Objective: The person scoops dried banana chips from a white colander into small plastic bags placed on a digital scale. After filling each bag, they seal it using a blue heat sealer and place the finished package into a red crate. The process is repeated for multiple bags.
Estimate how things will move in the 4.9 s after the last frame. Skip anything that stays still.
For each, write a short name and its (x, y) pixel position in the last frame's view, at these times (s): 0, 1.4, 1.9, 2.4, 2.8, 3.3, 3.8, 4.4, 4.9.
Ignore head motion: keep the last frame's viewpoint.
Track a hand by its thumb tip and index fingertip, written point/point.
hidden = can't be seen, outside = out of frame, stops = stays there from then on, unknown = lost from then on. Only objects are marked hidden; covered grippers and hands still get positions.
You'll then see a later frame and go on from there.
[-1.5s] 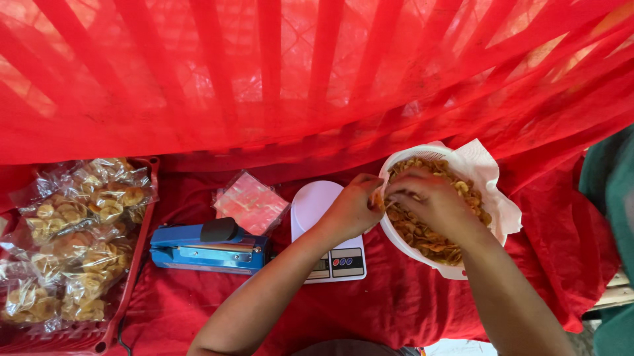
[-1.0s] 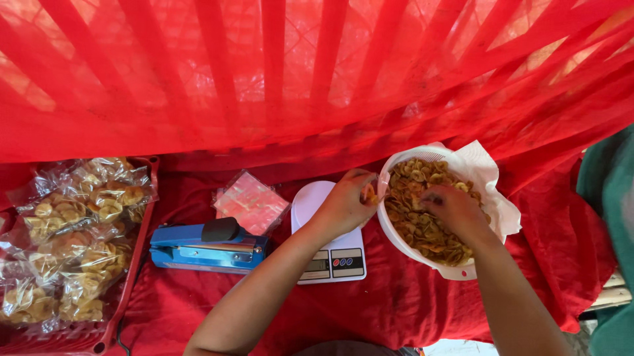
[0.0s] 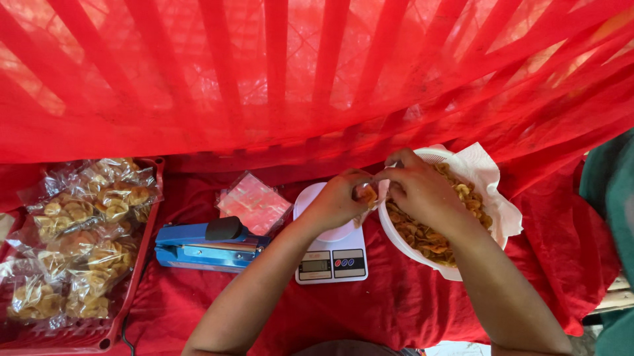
clear plastic bag of banana chips: (369, 197) (342, 195) (330, 204) (329, 202) (333, 201) (348, 219) (349, 215) (344, 202) (346, 207)
left hand: (371, 202)/(379, 180) (328, 197)/(333, 196) (316, 227)/(327, 223) (317, 237)/(331, 228) (339, 209)/(336, 198) (340, 209)/(348, 198) (339, 207)/(351, 197) (336, 194)/(343, 185) (338, 200)/(351, 191)
right hand: (389, 188)/(377, 182) (357, 217)/(354, 206) (357, 233)/(338, 222) (357, 237)/(338, 222) (406, 203)/(399, 194) (435, 210)/(432, 206) (371, 203)/(369, 196) (429, 229)/(425, 214) (432, 204)/(427, 193)

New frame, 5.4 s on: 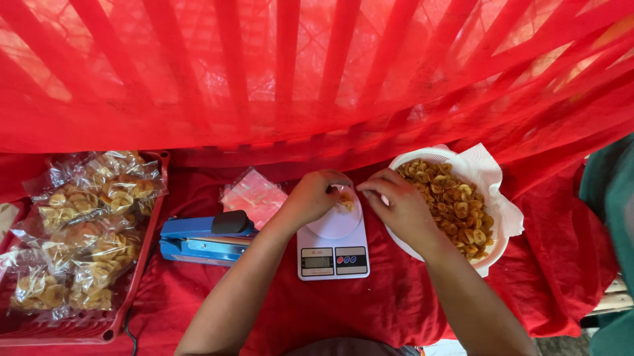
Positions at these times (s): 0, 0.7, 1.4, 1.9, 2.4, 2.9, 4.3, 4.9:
clear plastic bag of banana chips: (344, 200) (334, 202) (329, 198) (345, 206) (358, 223) (363, 180) (350, 196) (338, 196)
left hand: (337, 195)/(349, 185) (325, 225)/(342, 215) (320, 228)/(324, 210) (327, 215)/(322, 206) (345, 223)/(334, 216) (357, 160)/(338, 127) (327, 183)/(332, 183) (321, 177)/(328, 180)
right hand: (366, 195)/(359, 188) (395, 199)/(393, 189) (355, 227)/(344, 210) (364, 214)/(370, 210) (374, 220)/(382, 216) (388, 170)/(379, 164) (370, 175)/(358, 172) (360, 182)/(352, 171)

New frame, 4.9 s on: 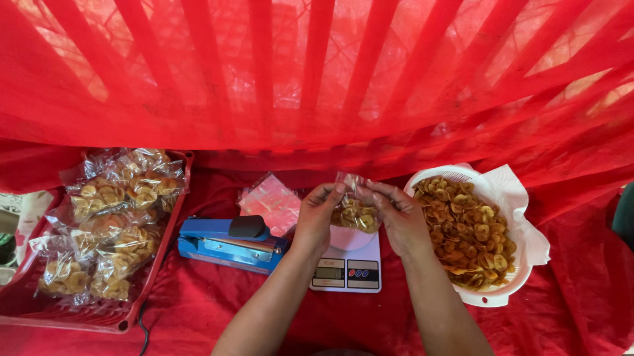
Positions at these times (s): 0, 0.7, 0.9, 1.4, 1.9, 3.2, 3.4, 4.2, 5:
clear plastic bag of banana chips: (355, 208) (364, 194) (350, 199) (244, 253) (243, 255) (245, 238) (243, 239) (237, 247) (236, 245)
left hand: (338, 188)/(345, 191) (341, 168)/(346, 177) (325, 170)/(332, 179) (237, 270)/(231, 252) (223, 262)/(228, 249) (251, 258)/(219, 245) (252, 259)/(219, 246) (249, 262)/(223, 246) (249, 263)/(217, 247)
right hand: (378, 196)/(370, 184) (386, 176)/(374, 168) (376, 175)/(363, 169) (256, 237)/(246, 221) (265, 258)/(232, 259) (277, 233)/(262, 219) (256, 240)/(243, 220) (247, 258)/(223, 240) (247, 257)/(221, 239)

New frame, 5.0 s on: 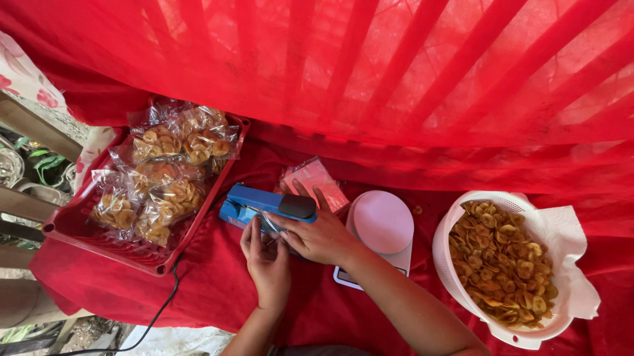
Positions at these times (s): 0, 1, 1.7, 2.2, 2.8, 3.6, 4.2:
clear plastic bag of banana chips: (275, 220) (276, 220) (277, 221) (281, 222) (276, 219) (279, 202) (281, 200)
right hand: (285, 234)/(265, 211) (289, 236)/(269, 214) (286, 234)/(267, 212) (295, 226)/(281, 203) (283, 230)/(262, 209) (310, 238)/(299, 216) (311, 240)/(301, 219)

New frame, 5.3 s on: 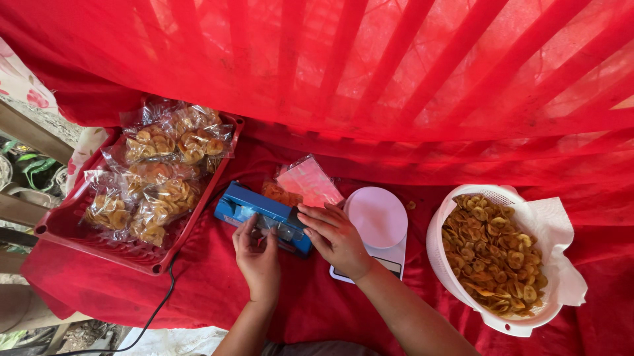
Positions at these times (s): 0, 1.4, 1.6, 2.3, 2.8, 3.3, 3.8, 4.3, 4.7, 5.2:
clear plastic bag of banana chips: (278, 197) (276, 214) (276, 216) (277, 198) (278, 199) (278, 198) (278, 198) (279, 197) (277, 198) (289, 219)
left hand: (275, 230)/(257, 214) (279, 226)/(255, 207) (281, 227)/(257, 209) (278, 228)/(253, 210) (262, 228)/(262, 227) (273, 225)/(278, 232) (275, 224)/(281, 233) (276, 225)/(282, 234) (275, 223)/(281, 231) (287, 223)/(294, 231)
right hand: (306, 232)/(298, 216) (298, 216)/(287, 200) (296, 222)/(285, 205) (303, 235)/(294, 216) (301, 234)/(296, 218) (302, 233)/(297, 218) (302, 234)/(298, 218) (302, 233)/(297, 217) (302, 233)/(297, 217) (304, 217)/(298, 194)

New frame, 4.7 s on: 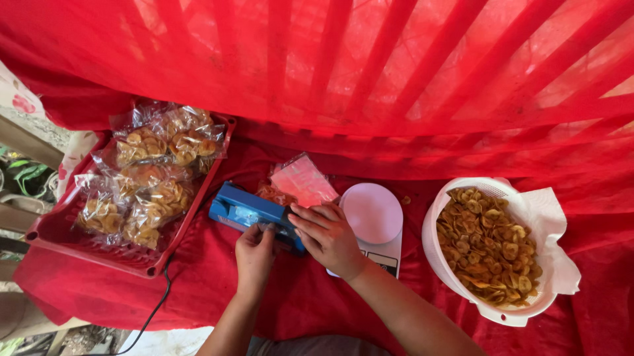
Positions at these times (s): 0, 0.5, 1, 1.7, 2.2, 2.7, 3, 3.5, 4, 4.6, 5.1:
clear plastic bag of banana chips: (271, 198) (284, 218) (388, 232) (393, 237) (234, 134) (193, 132) stops
empty clear plastic bag: hidden hidden hidden hidden hidden hidden hidden (313, 178) (417, 185) (444, 211) (416, 198)
left hand: (270, 223)/(277, 230) (282, 222)/(289, 230) (385, 211)/(389, 210) (393, 219)/(398, 214) (209, 122)/(216, 118) (287, 206)/(289, 191) (333, 227)/(331, 209) (320, 211)/(319, 204) (378, 208)/(377, 187) (412, 201)/(417, 204) (418, 212)/(412, 212)
right hand: (297, 231)/(291, 215) (298, 215)/(291, 193) (383, 240)/(377, 224) (395, 238)/(387, 222) (421, 228)/(404, 207) (345, 231)/(335, 223) (344, 220)/(331, 205) (326, 208)/(319, 197) (431, 197)/(426, 192) (476, 208)/(475, 196) (425, 204)/(430, 196)

